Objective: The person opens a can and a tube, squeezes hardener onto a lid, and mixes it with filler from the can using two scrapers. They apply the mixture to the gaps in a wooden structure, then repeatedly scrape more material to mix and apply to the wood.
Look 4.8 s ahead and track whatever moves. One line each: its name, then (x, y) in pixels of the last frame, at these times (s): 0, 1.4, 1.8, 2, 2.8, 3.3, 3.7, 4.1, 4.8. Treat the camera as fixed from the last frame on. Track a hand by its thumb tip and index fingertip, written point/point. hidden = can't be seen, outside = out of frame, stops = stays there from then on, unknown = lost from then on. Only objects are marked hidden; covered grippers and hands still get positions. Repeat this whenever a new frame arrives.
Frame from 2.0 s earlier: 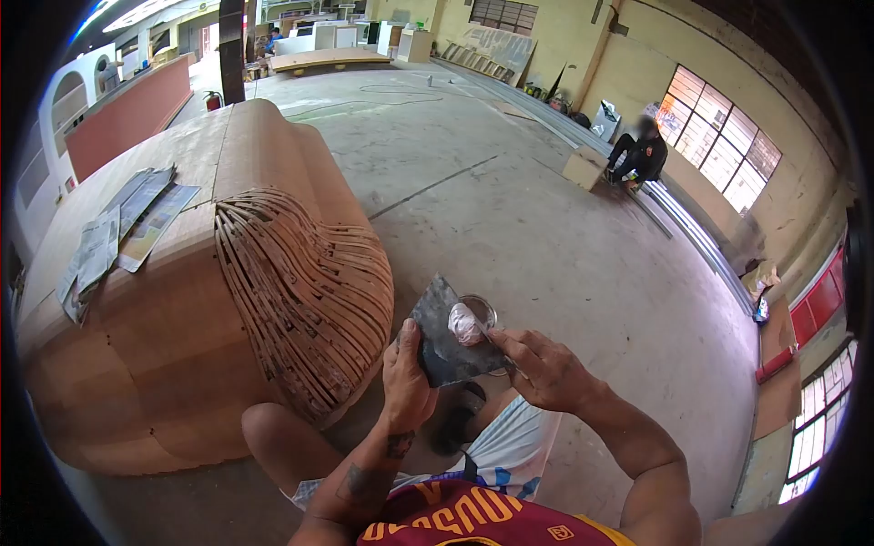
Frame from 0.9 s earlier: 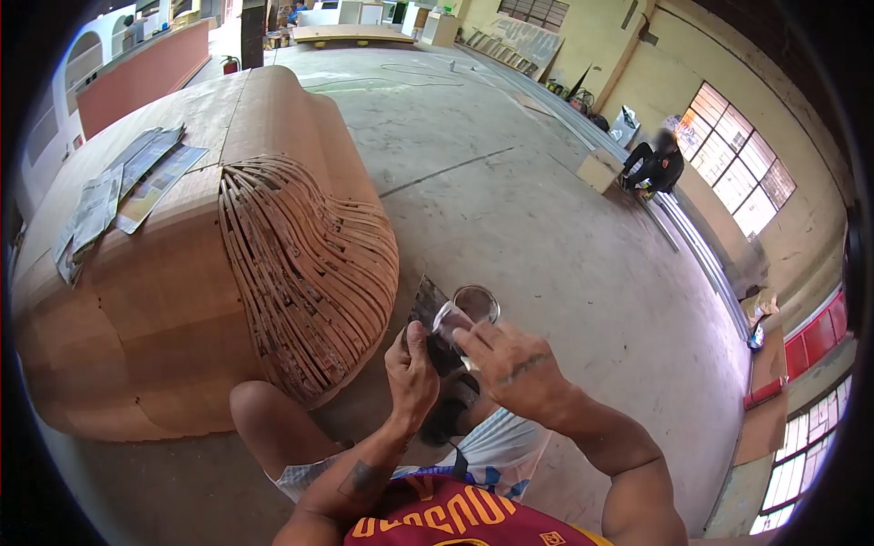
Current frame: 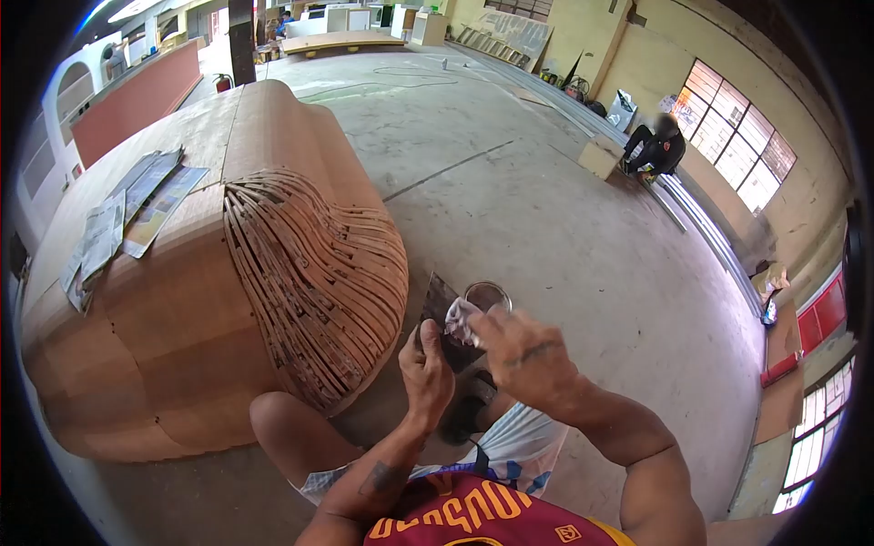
wide dark metal scraper: (445, 325) (417, 332) (420, 314) (451, 318) (459, 336) (452, 337) (431, 319) (465, 329) (443, 327)
small metal scraper with pale grip: (472, 322) (472, 338) (510, 363) (515, 365) (498, 349) (503, 341) (545, 346) (520, 355) (499, 335)
left hand: (427, 323)/(440, 346) (377, 333)/(405, 326) (384, 316)/(404, 336) (422, 328)/(432, 349) (434, 333)/(457, 326) (413, 327)/(438, 321) (396, 317)/(415, 329) (447, 346)/(449, 364) (399, 320)/(425, 310)
right hand: (490, 346)/(482, 326) (501, 351)/(492, 328) (528, 366)/(519, 342) (520, 367)/(511, 346) (521, 369)/(513, 354) (505, 370)/(503, 342) (548, 353)/(538, 342) (523, 351)/(512, 341) (499, 357)/(494, 334)

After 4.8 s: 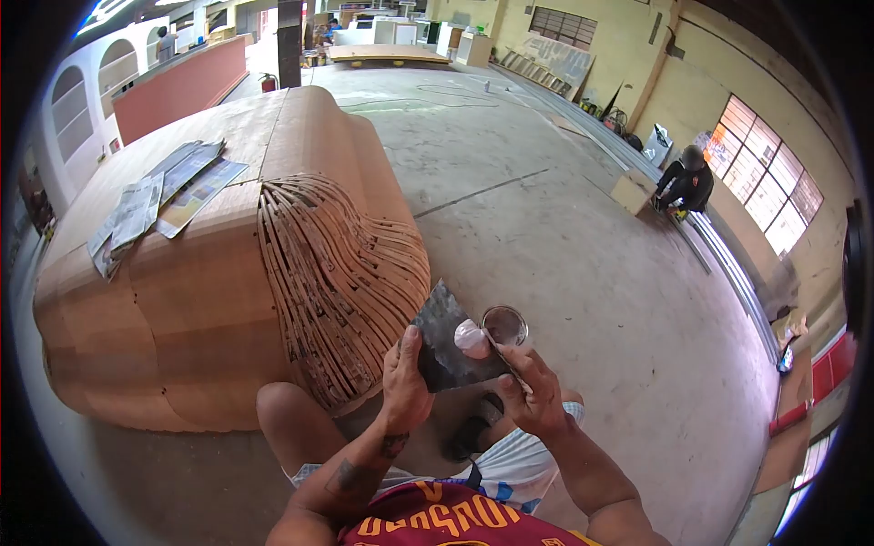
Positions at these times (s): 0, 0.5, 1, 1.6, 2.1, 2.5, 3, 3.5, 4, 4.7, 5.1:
wide dark metal scraper: (451, 341) (435, 315) (422, 331) (424, 334) (421, 339) (410, 336) (410, 334) (438, 326) (449, 333) (439, 350) (430, 342)
small metal scraper with pale grip: (503, 355) (465, 340) (444, 344) (444, 343) (469, 319) (469, 341) (477, 348) (495, 365) (504, 330) (487, 359) (490, 365)
left hand: (410, 329)/(436, 323) (417, 324)/(435, 340) (406, 332)/(421, 354) (404, 336)/(424, 348) (388, 333)/(414, 329) (371, 332)/(399, 324) (368, 331)/(394, 331) (405, 333)/(418, 351) (439, 356)/(442, 363) (403, 339)/(428, 335) (393, 334)/(417, 332)
right hand: (500, 376)/(497, 353) (495, 370)/(478, 337) (472, 371)/(453, 337) (468, 363)/(453, 341) (487, 336)/(474, 305) (479, 363)/(475, 331) (496, 362)/(494, 341) (506, 371)/(497, 362) (514, 337)/(508, 327) (487, 379)/(483, 347) (505, 382)/(500, 360)

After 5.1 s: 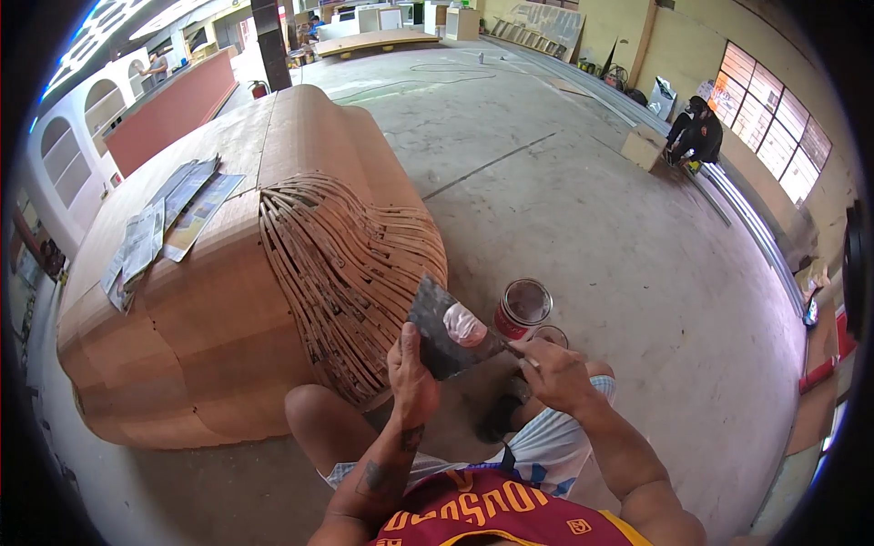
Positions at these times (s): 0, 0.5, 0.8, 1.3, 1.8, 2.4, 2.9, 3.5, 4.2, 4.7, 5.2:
wide dark metal scraper: (445, 332) (453, 320) (451, 340) (241, 214) (234, 200) (229, 206) (243, 206) (259, 200) (261, 191) (251, 202) (241, 197)
small metal scraper with pale grip: (511, 348) (503, 358) (494, 357) (552, 265) (485, 241) (458, 234) (448, 231) (440, 218) (380, 204) (485, 211) (468, 236)
left hand: (406, 328)/(431, 322) (431, 337)/(438, 354) (444, 360)/(442, 368) (224, 226)/(218, 213) (235, 222)/(220, 191) (231, 220)/(216, 197) (233, 194)/(224, 204) (237, 198)/(236, 206) (241, 191)/(255, 200) (235, 202)/(231, 203) (240, 201)/(223, 198)
right hand: (529, 364)/(521, 341) (515, 365)/(503, 359) (507, 358)/(497, 354) (565, 270)/(557, 267) (488, 240)/(484, 240) (460, 232)/(449, 231) (446, 233)/(445, 234) (436, 218)/(434, 221) (377, 208)/(388, 214) (490, 208)/(482, 208) (470, 233)/(467, 239)

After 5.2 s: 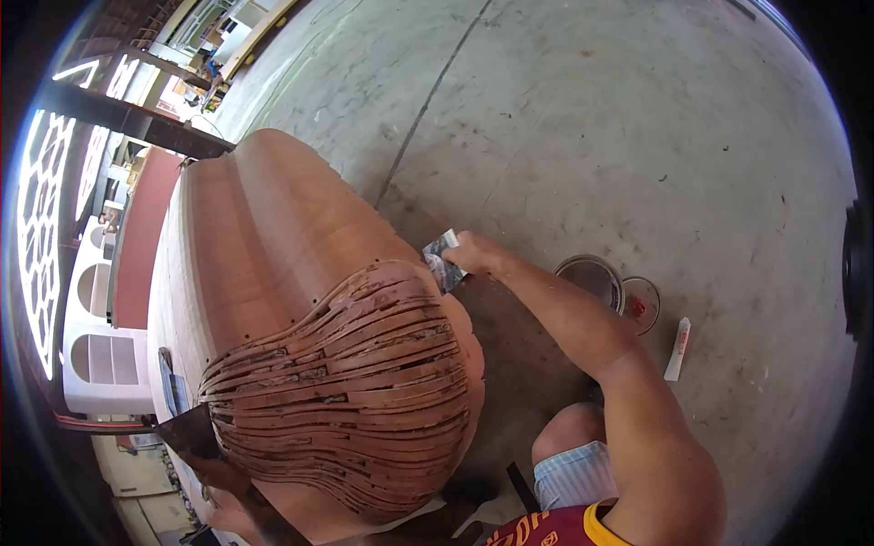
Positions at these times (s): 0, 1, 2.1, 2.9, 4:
wide dark metal scraper: (190, 433) (344, 481) outside outside (409, 540)
small metal scraper with pale grip: (445, 261) outside outside outside (449, 528)
left hand: (190, 448)/(183, 443) (300, 498)/(317, 478) outside outside (404, 543)/(400, 531)
right hand: (444, 257)/(446, 264) outside outside outside (471, 528)/(446, 498)

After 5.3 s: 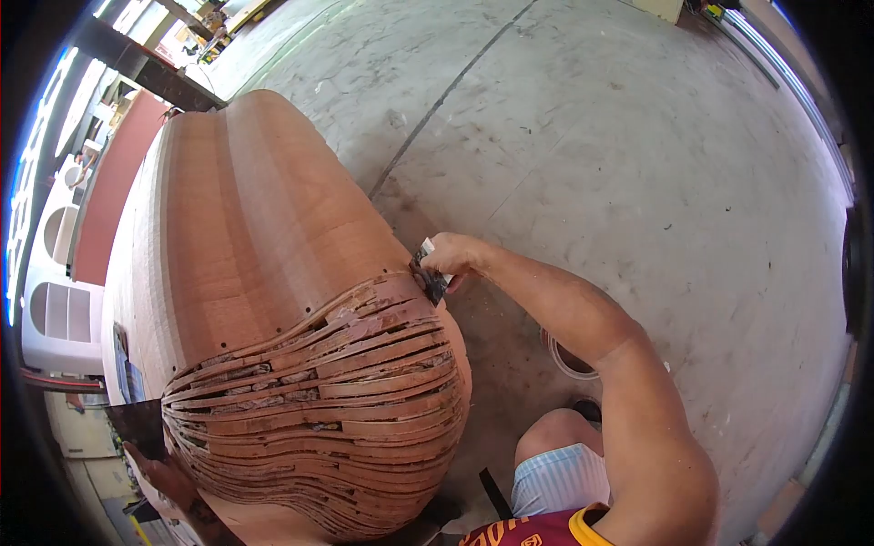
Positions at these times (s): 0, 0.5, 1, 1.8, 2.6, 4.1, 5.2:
wide dark metal scraper: (138, 426) (138, 426) (136, 424) (142, 423) (425, 502) (169, 443) (147, 418)
small metal scraper with pale grip: (430, 272) (378, 268) (441, 274) (392, 271) outside (564, 328) (426, 254)
left hand: (157, 453)/(123, 441) (157, 457)/(124, 442) (157, 457)/(127, 442) (159, 454)/(128, 442) (366, 514)/(396, 478) (183, 468)/(160, 451) (134, 440)/(136, 427)
right hand: (421, 269)/(427, 273) (382, 274)/(393, 274) (434, 268)/(436, 275) (385, 278)/(397, 283) (537, 538)/outside (576, 329)/(550, 299) (432, 261)/(429, 257)

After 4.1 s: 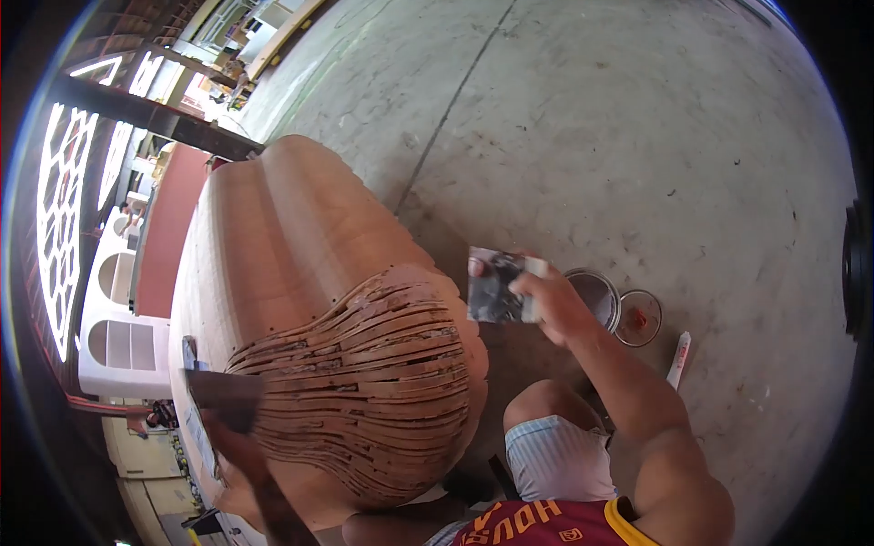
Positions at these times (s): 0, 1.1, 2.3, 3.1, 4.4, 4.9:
wide dark metal scraper: (224, 399) (210, 390) (211, 391) (210, 389) (338, 451) outside
small metal scraper with pale grip: (504, 287) (420, 249) (332, 271) (430, 261) (332, 481) outside
left hand: (232, 418)/(216, 404) (196, 402)/(199, 398) (197, 405)/(205, 400) (194, 399)/(203, 400) (305, 464)/(304, 443) outside
right hand: (511, 286)/(492, 265) (424, 253)/(424, 251) (343, 283)/(354, 281) (425, 258)/(425, 262) (362, 497)/(313, 471) outside

